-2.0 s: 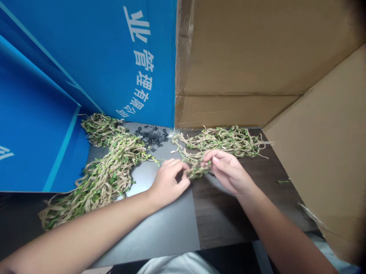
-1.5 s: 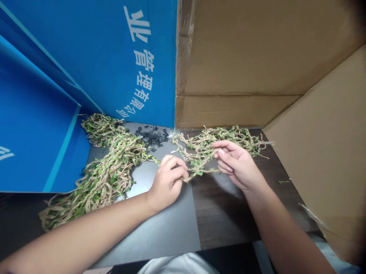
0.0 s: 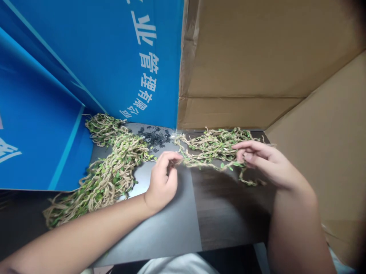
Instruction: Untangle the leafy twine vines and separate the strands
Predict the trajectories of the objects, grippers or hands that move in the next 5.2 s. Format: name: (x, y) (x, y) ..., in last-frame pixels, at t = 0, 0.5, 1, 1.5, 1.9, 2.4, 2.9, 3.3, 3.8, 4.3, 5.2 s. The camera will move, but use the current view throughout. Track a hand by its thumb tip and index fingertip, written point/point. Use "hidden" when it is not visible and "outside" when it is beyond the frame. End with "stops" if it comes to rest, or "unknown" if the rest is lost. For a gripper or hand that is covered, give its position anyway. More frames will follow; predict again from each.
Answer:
leafy twine vine strand: (212, 166) (199, 177) (195, 178) (198, 185) (196, 187) (196, 187) (196, 189) (196, 192) (195, 192) (195, 189) (195, 189)
left hand: (172, 171)/(181, 162) (198, 192)/(196, 182) (192, 176)/(189, 177) (192, 175)/(192, 176) (191, 175)/(191, 179) (191, 177)/(190, 180) (190, 177)/(189, 181) (191, 179)/(188, 183) (191, 179)/(189, 182) (190, 179)/(188, 183) (190, 176)/(188, 182)
right hand: (242, 154)/(233, 149) (204, 178)/(196, 169) (197, 176)/(194, 176) (198, 175)/(196, 177) (197, 177)/(196, 179) (199, 178)/(199, 184) (198, 177)/(196, 181) (198, 179)/(199, 185) (197, 181)/(198, 184) (199, 179)/(200, 185) (197, 178)/(201, 184)

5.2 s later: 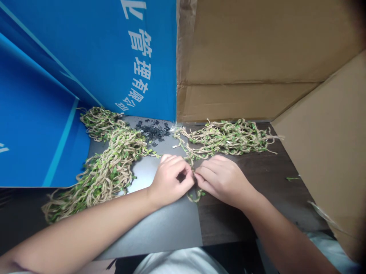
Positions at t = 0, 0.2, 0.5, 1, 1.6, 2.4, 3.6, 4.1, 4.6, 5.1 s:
leafy twine vine strand: (194, 184) (195, 183) (196, 181) (195, 180) (195, 179) (192, 174) (197, 163) (201, 167) (195, 164) (197, 173)
left hand: (189, 171)/(188, 177) (188, 170)/(187, 176) (188, 170)/(186, 175) (187, 169)/(187, 175) (187, 169)/(186, 175) (186, 165)/(186, 171) (183, 164)/(183, 169) (174, 166)/(180, 175) (174, 159)/(182, 163) (186, 171)/(186, 171)
right hand: (197, 173)/(201, 179) (200, 172)/(202, 179) (202, 170)/(202, 175) (199, 169)/(197, 173) (195, 176)/(203, 178) (198, 178)/(191, 179) (219, 158)/(217, 153) (224, 147)/(220, 142) (225, 152)/(223, 156) (206, 165)/(204, 161)

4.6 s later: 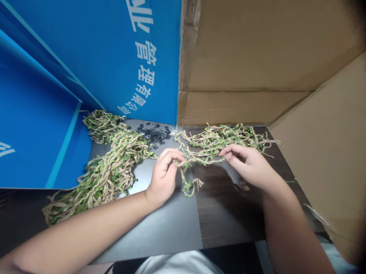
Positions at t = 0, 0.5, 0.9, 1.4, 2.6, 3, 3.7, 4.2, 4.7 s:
leafy twine vine strand: (196, 167) (198, 175) (200, 180) (199, 186) (196, 186) (195, 186) (194, 187) (196, 184) (196, 183)
left hand: (176, 162)/(183, 165) (187, 173)/(188, 173) (196, 178)/(193, 177) (194, 176)/(194, 177) (191, 174)/(191, 176) stops
right hand: (225, 156)/(223, 159) (207, 168)/(204, 164) (201, 175)/(197, 175) (201, 174)/(198, 177) (199, 173)/(197, 178) (197, 174)/(197, 175) (201, 176)/(202, 181) (197, 174)/(198, 176) (199, 174)/(200, 180)

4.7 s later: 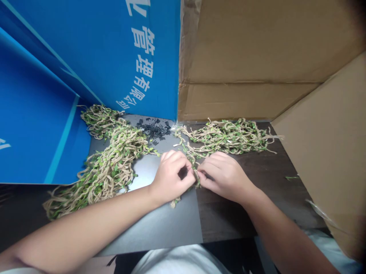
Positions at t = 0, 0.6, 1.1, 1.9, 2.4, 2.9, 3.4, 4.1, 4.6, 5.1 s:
leafy twine vine strand: (196, 179) (196, 178) (195, 177) (193, 176) (196, 173) (196, 172) (199, 173) (197, 172) (208, 167) (209, 162)
left hand: (190, 170)/(189, 173) (190, 168)/(189, 172) (188, 166)/(188, 170) (188, 165)/(188, 169) (188, 164)/(187, 169) (190, 165)/(188, 170) (191, 169)/(188, 173) (200, 175)/(193, 171) (188, 166)/(188, 170) (179, 164)/(187, 158)
right hand: (199, 170)/(200, 176) (198, 170)/(196, 171) (202, 167)/(202, 171) (197, 176)/(204, 176) (202, 171)/(207, 178) (207, 173)/(200, 170) (202, 167)/(195, 166) (202, 167)/(201, 172) (250, 143)/(245, 170) (245, 146)/(252, 161)

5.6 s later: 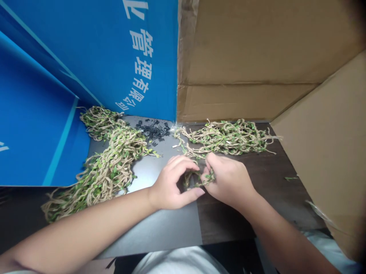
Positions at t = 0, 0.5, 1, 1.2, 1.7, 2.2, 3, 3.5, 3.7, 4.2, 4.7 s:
leafy twine vine strand: (200, 178) (197, 171) (196, 172) (195, 176) (197, 180) (196, 177) (196, 181) (195, 183) (194, 184) (192, 192) (193, 187)
left hand: (203, 191)/(199, 172) (190, 170)/(190, 168) (191, 171)/(185, 163) (197, 177)/(189, 172) (193, 173)/(193, 173) (191, 170)/(192, 171) (193, 175)/(192, 175) (192, 174)/(192, 176) (191, 171)/(190, 174) (192, 173)/(189, 175) (189, 170)/(189, 173)
right hand: (210, 173)/(211, 173) (203, 175)/(199, 173) (204, 170)/(206, 177) (201, 171)/(202, 179) (200, 172)/(205, 183) (201, 169)/(197, 172) (201, 173)/(201, 180) (199, 174)/(201, 179) (198, 172)/(198, 175) (197, 174)/(203, 182) (199, 172)/(199, 175)

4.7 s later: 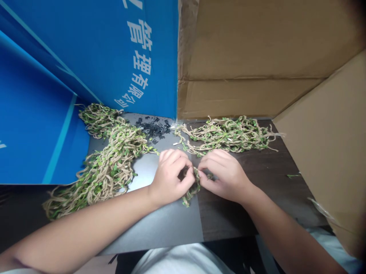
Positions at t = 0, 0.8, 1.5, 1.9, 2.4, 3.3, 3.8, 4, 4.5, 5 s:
leafy twine vine strand: (194, 185) (193, 180) (194, 178) (193, 178) (193, 177) (194, 178) (194, 175) (194, 174) (193, 172) (210, 165)
left hand: (190, 167)/(190, 171) (188, 164)/(188, 169) (189, 164)/(188, 169) (188, 163)/(188, 167) (188, 164)/(188, 168) (188, 165)/(189, 169) (187, 163)/(188, 167) (186, 162)/(187, 166) (191, 163)/(190, 163) (206, 188)/(203, 171)
right hand: (200, 170)/(200, 173) (200, 165)/(198, 169) (199, 167)/(197, 168) (200, 166)/(198, 168) (200, 164)/(194, 164) (200, 168)/(195, 164) (205, 165)/(205, 171) (198, 170)/(213, 175) (205, 163)/(193, 155) (229, 146)/(224, 149)

